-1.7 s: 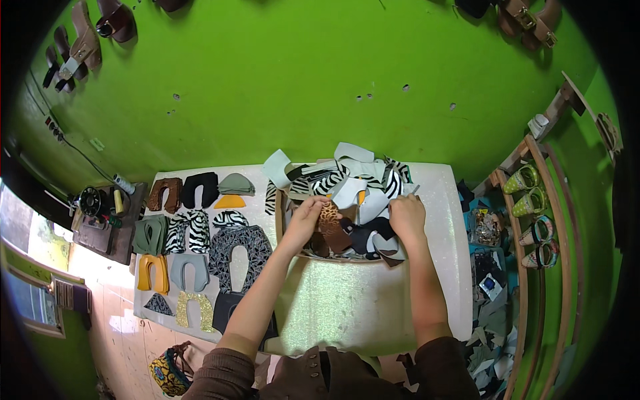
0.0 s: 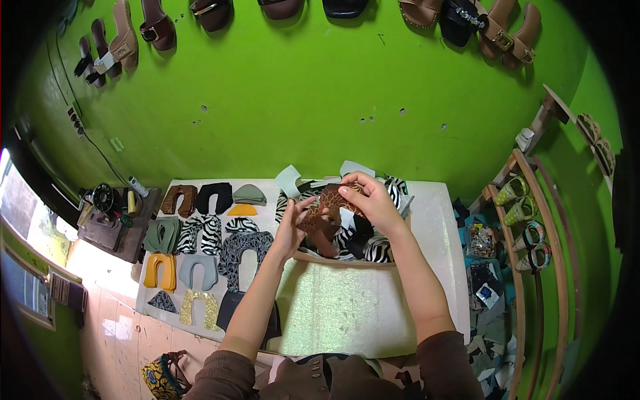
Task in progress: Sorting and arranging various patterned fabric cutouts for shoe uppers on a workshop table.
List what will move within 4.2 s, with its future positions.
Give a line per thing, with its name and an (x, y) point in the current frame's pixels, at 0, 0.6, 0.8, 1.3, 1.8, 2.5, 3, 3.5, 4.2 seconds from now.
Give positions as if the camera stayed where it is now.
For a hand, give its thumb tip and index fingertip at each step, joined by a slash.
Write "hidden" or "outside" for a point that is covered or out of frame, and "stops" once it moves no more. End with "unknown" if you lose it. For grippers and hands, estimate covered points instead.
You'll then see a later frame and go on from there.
leopard-print U-shaped fabric cutout: (324, 215) (320, 258) (316, 263) (299, 249) (235, 254) (165, 219) (170, 197) (175, 197) (172, 191)
left hand: (290, 200)/(314, 199) (333, 241)/(338, 218) (330, 244)/(335, 218) (289, 246)/(297, 239) (230, 243)/(235, 244) (169, 226)/(172, 229) (172, 201)/(177, 202) (177, 200)/(182, 201) (179, 205)/(178, 195)
right hand: (343, 188)/(342, 187) (338, 231)/(333, 210) (335, 246)/(325, 232) (326, 229)/(322, 226) (261, 251)/(259, 242) (196, 226)/(194, 220) (195, 204)/(198, 198) (192, 206)/(199, 203) (192, 209)/(193, 199)

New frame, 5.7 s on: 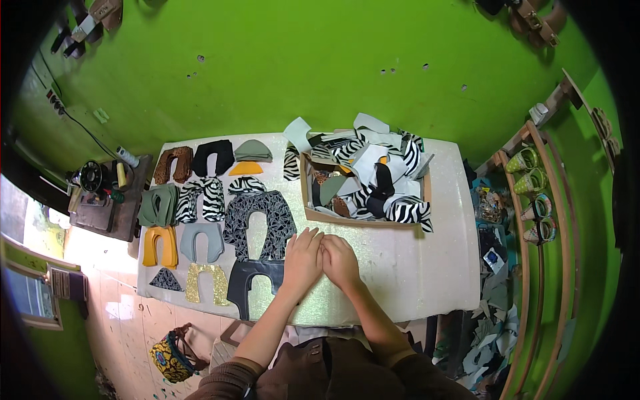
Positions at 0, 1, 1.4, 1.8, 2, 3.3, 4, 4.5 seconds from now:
zebra-print U-shaped fabric cutout: (407, 210) (398, 204) (344, 207) (336, 226) (341, 230) (305, 217) (317, 215) (315, 214)
left hand: (319, 247)/(320, 233) (354, 230)/(352, 219) (341, 215)/(337, 207) (335, 222)/(338, 216) (329, 223)/(332, 216) (285, 197)/(300, 194) (304, 198)/(318, 198) (299, 198)/(315, 195)
right hand: (326, 248)/(323, 241) (402, 213)/(407, 211) (355, 227)/(356, 219) (361, 222)/(371, 196) (360, 230)/(364, 224) (342, 170)/(347, 167) (340, 176)/(350, 169) (374, 155)/(369, 163)

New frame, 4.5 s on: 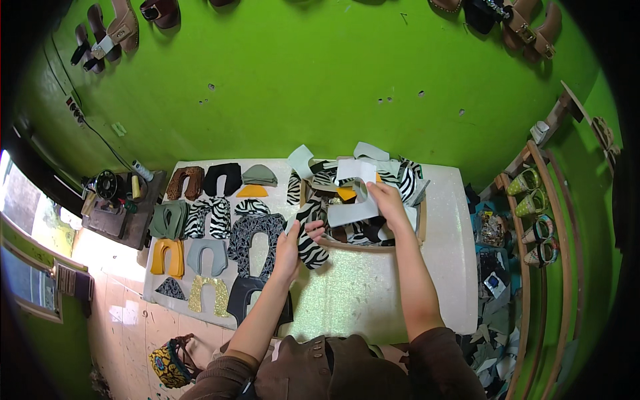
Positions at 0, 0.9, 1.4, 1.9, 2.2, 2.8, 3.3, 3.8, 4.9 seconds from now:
zebra-print U-shaped fabric cutout: (311, 236) (345, 234) (341, 235) (334, 245) (335, 251) (337, 250) (345, 243) (345, 237) (321, 256)
zebra-print cutout with white backing: (360, 192) (357, 210) (352, 231) (338, 244) (338, 250) (340, 249) (347, 242) (347, 236) (320, 257)
left hand: (296, 221)/(312, 219) (347, 239)/(345, 215) (344, 240)/(346, 225) (341, 242)/(344, 235) (339, 235)/(343, 234) (340, 239)/(343, 242) (338, 235)/(338, 237) (327, 224)/(332, 230) (300, 267)/(302, 259)
right hand: (369, 183)/(365, 190) (352, 221)/(351, 210) (357, 218)/(375, 195) (348, 241)/(340, 217) (349, 244)/(336, 222) (354, 239)/(343, 222) (362, 234)/(360, 221) (366, 236)/(359, 227) (349, 251)/(349, 244)

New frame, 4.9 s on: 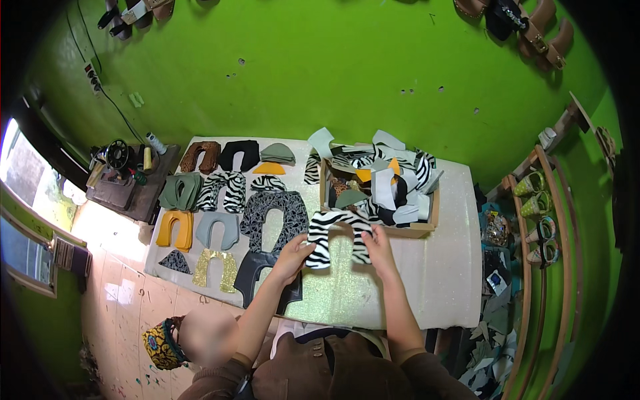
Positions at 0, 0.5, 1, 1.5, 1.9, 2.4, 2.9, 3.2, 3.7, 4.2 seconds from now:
zebra-print U-shaped fabric cutout: (338, 233) (273, 241) (225, 228) (223, 189) (222, 189) (219, 187) (229, 187) (229, 187) (223, 190) (223, 190)
zebra-print cutout with white backing: (338, 233) (273, 241) (225, 228) (223, 189) (222, 189) (219, 187) (229, 187) (229, 187) (223, 190) (223, 190)
left hand: (315, 245)/(317, 238) (254, 253)/(257, 248) (212, 237)/(214, 233) (213, 200)/(213, 194) (210, 200)/(209, 190) (212, 196)/(208, 187) (231, 202)/(227, 185) (230, 201)/(225, 184) (272, 222)/(274, 210) (342, 229)/(347, 219)
right hand: (363, 233)/(364, 227) (300, 250)/(300, 244) (246, 240)/(251, 235) (244, 196)/(250, 194) (245, 200)/(249, 192) (246, 194)/(247, 185) (235, 200)/(237, 184) (232, 201)/(237, 183) (273, 231)/(273, 215) (344, 236)/(344, 227)

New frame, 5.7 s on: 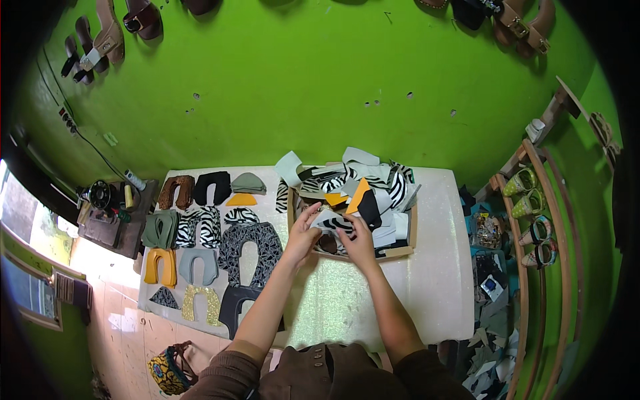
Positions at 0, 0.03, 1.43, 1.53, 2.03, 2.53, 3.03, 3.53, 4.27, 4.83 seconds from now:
grey U-shaped fabric cutout: (330, 219) (331, 218) (342, 222) (342, 219) (339, 222) (321, 236) (269, 278) (212, 285) (200, 263) (200, 262)
left hand: (321, 230)/(318, 204) (322, 230)/(319, 204) (327, 224)/(323, 204) (334, 230)/(328, 208) (338, 230)/(339, 209) (299, 225)/(305, 224) (248, 273)/(255, 260) (200, 281)/(205, 270) (197, 256)/(197, 255) (195, 254)/(195, 254)
right hand: (340, 229)/(347, 215) (342, 228)/(349, 217) (347, 217)/(345, 218) (347, 214)/(345, 215) (344, 220)/(346, 216) (337, 240)/(337, 234) (293, 266)/(287, 258) (233, 281)/(228, 273) (219, 258)/(225, 258) (221, 257)/(227, 255)

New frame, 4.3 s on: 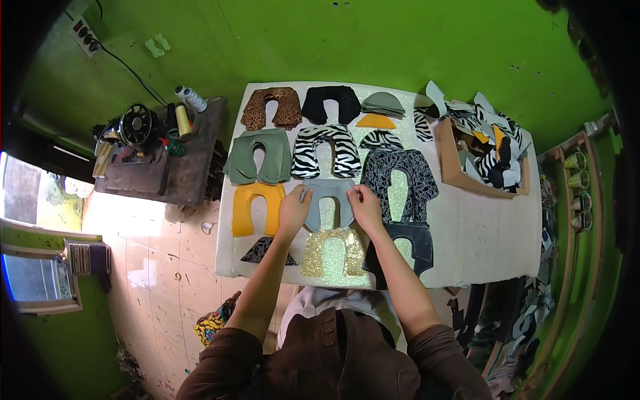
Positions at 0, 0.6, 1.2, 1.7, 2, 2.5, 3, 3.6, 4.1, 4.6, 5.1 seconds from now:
grey fabric cutout with pale backing: hidden hidden hidden hidden hidden hidden (514, 150) (501, 148) (482, 153) (499, 148) (506, 148)
left hand: (312, 191)/(306, 191) (307, 189)/(302, 189) (321, 206)/(300, 181) (324, 214)/(314, 193) (328, 218)/(318, 197) (408, 224)/(406, 208) (468, 197)/(470, 182) (478, 166)/(473, 156) (475, 169)/(471, 154) (488, 152)/(483, 156) (477, 151)/(477, 147)
right hand: (349, 191)/(351, 191) (351, 191)/(354, 187) (338, 208)/(353, 190) (331, 219)/(342, 198) (338, 224)/(343, 206) (416, 226)/(415, 214) (474, 198)/(473, 190) (494, 158)/(495, 151) (482, 184)/(478, 175) (498, 164)/(506, 145) (518, 151)/(516, 150)

